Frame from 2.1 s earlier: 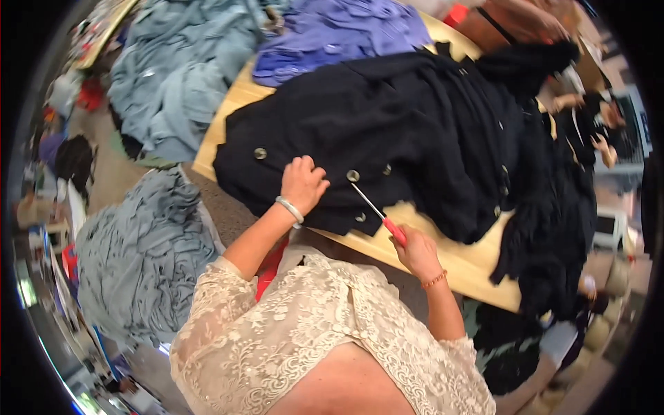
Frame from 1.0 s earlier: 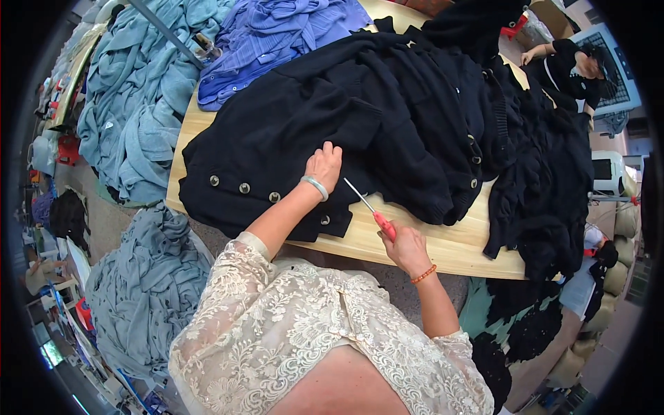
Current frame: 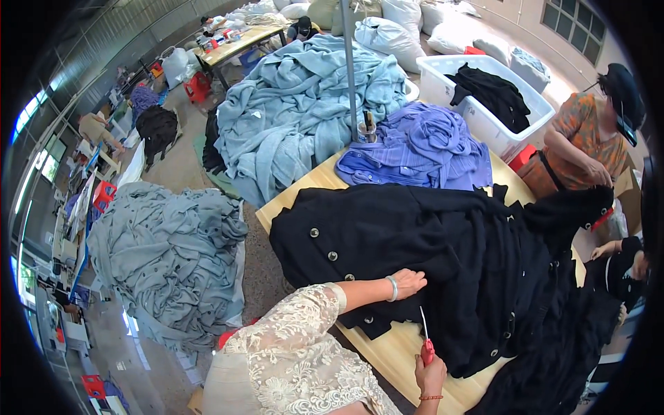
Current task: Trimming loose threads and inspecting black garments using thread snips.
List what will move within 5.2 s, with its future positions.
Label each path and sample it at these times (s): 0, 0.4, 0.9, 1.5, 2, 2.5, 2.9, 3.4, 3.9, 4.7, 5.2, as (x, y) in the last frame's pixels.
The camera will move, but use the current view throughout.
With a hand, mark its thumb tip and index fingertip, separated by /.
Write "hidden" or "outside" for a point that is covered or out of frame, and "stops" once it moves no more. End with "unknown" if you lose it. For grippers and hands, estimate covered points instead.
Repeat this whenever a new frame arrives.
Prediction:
red-handled tool with long metal tip: (427, 349) (419, 352) (422, 358) (441, 335) (462, 328) (450, 264) (538, 206) (430, 217) (453, 232) (464, 261) (444, 274)
black buttoned cardigan: (475, 290) (475, 290) (475, 290) (461, 293) (438, 237) (390, 260) (407, 191) (387, 224) (387, 212) (377, 241) (378, 236)
left hand: (415, 291)/(415, 285) (419, 295)/(419, 289) (387, 309)/(388, 307) (426, 349)/(446, 330) (404, 245)/(420, 224) (352, 270)/(356, 261) (323, 134)/(342, 133) (344, 218)/(353, 221) (323, 179)/(336, 177) (309, 223)/(313, 199) (304, 220)/(321, 212)
right hand: (417, 356)/(423, 360) (409, 361)/(417, 366) (419, 365)/(420, 370) (431, 343)/(438, 345) (437, 332)/(455, 332) (433, 278)/(443, 274) (508, 222)/(522, 215) (405, 237)/(419, 234) (433, 247)/(446, 241) (445, 275)/(456, 270) (433, 285)/(439, 288)

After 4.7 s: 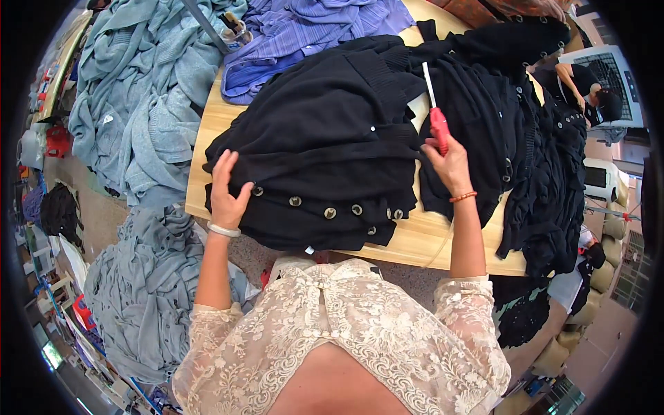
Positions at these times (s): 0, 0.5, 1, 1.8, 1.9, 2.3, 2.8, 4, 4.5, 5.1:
red-handled tool with long metal tip: (438, 123) (415, 140) (461, 142) (439, 203) (429, 204) (401, 192) (392, 210) (298, 215) (363, 219) (376, 33)
black buttoned cardigan: (322, 140) (318, 132) (321, 147) (315, 140) (315, 140) (315, 140) (315, 140) (315, 140) (315, 140) (327, 124)
left hand: (243, 183)/(227, 156) (235, 182)/(245, 161) (207, 202)/(206, 207) (383, 184)/(392, 163) (383, 184)/(391, 163) (384, 185)/(392, 164) (354, 194)/(355, 163) (271, 194)/(267, 172) (285, 165)/(287, 153) (270, 168)/(273, 160)
right hand: (424, 147)/(432, 136) (410, 157)/(417, 157) (448, 160)/(452, 166) (441, 211)/(445, 206) (431, 213)/(436, 211) (409, 206)/(415, 203) (396, 221)/(405, 218) (316, 222)/(321, 217) (367, 227)/(371, 218) (359, 53)/(377, 67)

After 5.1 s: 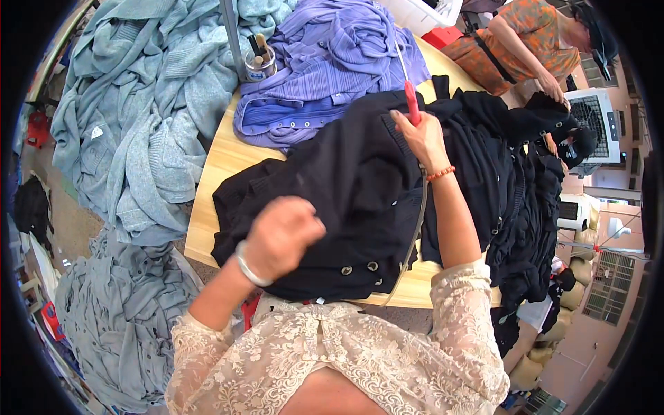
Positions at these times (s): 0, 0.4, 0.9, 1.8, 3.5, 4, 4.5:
red-handled tool with long metal tip: (411, 98) (371, 98) (457, 207) (455, 100) (365, 283) (387, 279) (403, 272)
black buttoned cardigan: (342, 176) (342, 175) (341, 182) (324, 165) (339, 178) stops
left hand: (309, 234)/(315, 228) (334, 263)/(319, 239) (237, 220)/(241, 208) (187, 199)/(196, 186) (306, 249)/(304, 245) (336, 240)/(339, 233) (362, 227)/(367, 219)
right hand: (393, 115)/(404, 130) (364, 124)/(378, 120) (440, 216)/(439, 223) (432, 116)/(433, 122) (368, 293)/(374, 283) (386, 290)/(392, 284) (403, 282)/(407, 278)

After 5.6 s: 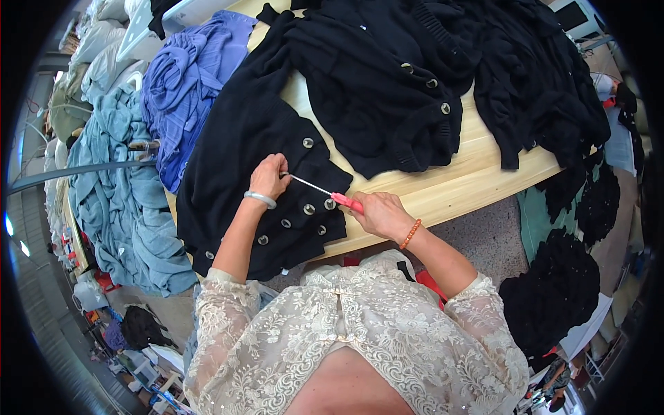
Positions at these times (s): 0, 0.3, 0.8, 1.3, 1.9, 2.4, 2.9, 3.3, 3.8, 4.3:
red-handled tool with long metal tip: (343, 200) (356, 184) (414, 186) (428, 163) (318, 112) (235, 191) (300, 80) (330, 135) (348, 138) (332, 182)
black buttoned cardigan: (373, 104) (373, 104) (373, 104) (380, 99) (199, 152) (225, 142) (214, 183) (231, 210) (249, 184) (249, 184)
left hand: (290, 176)/(284, 167) (305, 150)/(301, 136) (388, 155)/(376, 132) (370, 127)/(376, 115) (114, 235)/(105, 222) (219, 216)/(213, 200) (153, 294)/(156, 291) (172, 293)/(180, 295) (289, 212)/(275, 192) (320, 183)/(309, 158)
right hand: (354, 210)/(360, 203) (367, 195)/(372, 191) (412, 195)/(420, 197) (409, 185)/(434, 157) (311, 142)/(324, 123) (246, 205)/(238, 186) (306, 116)/(297, 96) (335, 170)/(322, 154) (351, 153)/(356, 141) (338, 197)/(339, 182)

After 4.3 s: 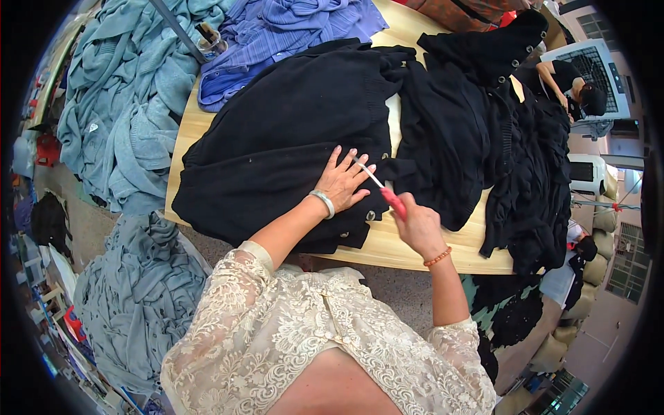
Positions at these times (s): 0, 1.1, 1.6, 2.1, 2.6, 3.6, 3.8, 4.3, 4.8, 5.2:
red-handled tool with long metal tip: (391, 199) (282, 202) (304, 180) (359, 173) (389, 94) (421, 186) (398, 206) (265, 231) (304, 230) (343, 232)
black buttoned cardigan: (290, 145) (290, 145) (290, 145) (283, 143) (306, 142) (295, 143) stops
left hand: (366, 192)/(372, 166) (216, 181)/(205, 169) (195, 136)/(195, 134) (223, 107)/(220, 106) (269, 209)/(273, 190) (215, 205)/(216, 189) (217, 204)/(213, 191) (214, 204)/(214, 199) (252, 201)/(249, 192) (281, 194)/(276, 181)
right hand: (390, 213)/(398, 203) (291, 215)/(296, 202) (301, 190)/(308, 180) (350, 180)/(366, 187) (359, 112)/(379, 115) (416, 196)/(427, 199) (399, 217)/(405, 202) (284, 242)/(287, 231) (313, 242)/(319, 234) (348, 244)/(349, 233)

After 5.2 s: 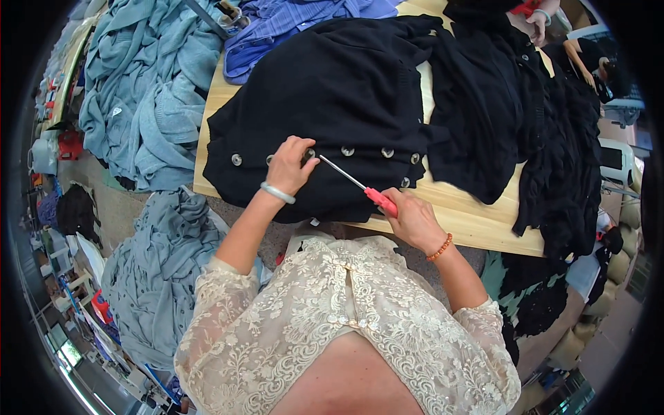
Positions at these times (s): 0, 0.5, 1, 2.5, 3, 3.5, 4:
red-handled tool with long metal tip: (378, 198) (391, 203) (410, 210) (495, 227) (490, 204) (538, 243) (505, 149)
black buttoned cardigan: (477, 119) (477, 119) (477, 119) (477, 119) (493, 124) (524, 122) (505, 238)
left hand: (313, 160)/(308, 146) (341, 154)/(338, 145) (376, 157)/(373, 147) (438, 175)/(449, 166) (456, 204)/(467, 194) (526, 182)/(534, 160) (506, 327)/(534, 303)
right hand: (382, 211)/(384, 200) (395, 213)/(396, 204) (413, 219)/(415, 211) (488, 224)/(489, 230) (482, 214)/(483, 214) (508, 246)/(530, 224) (460, 192)/(476, 176)

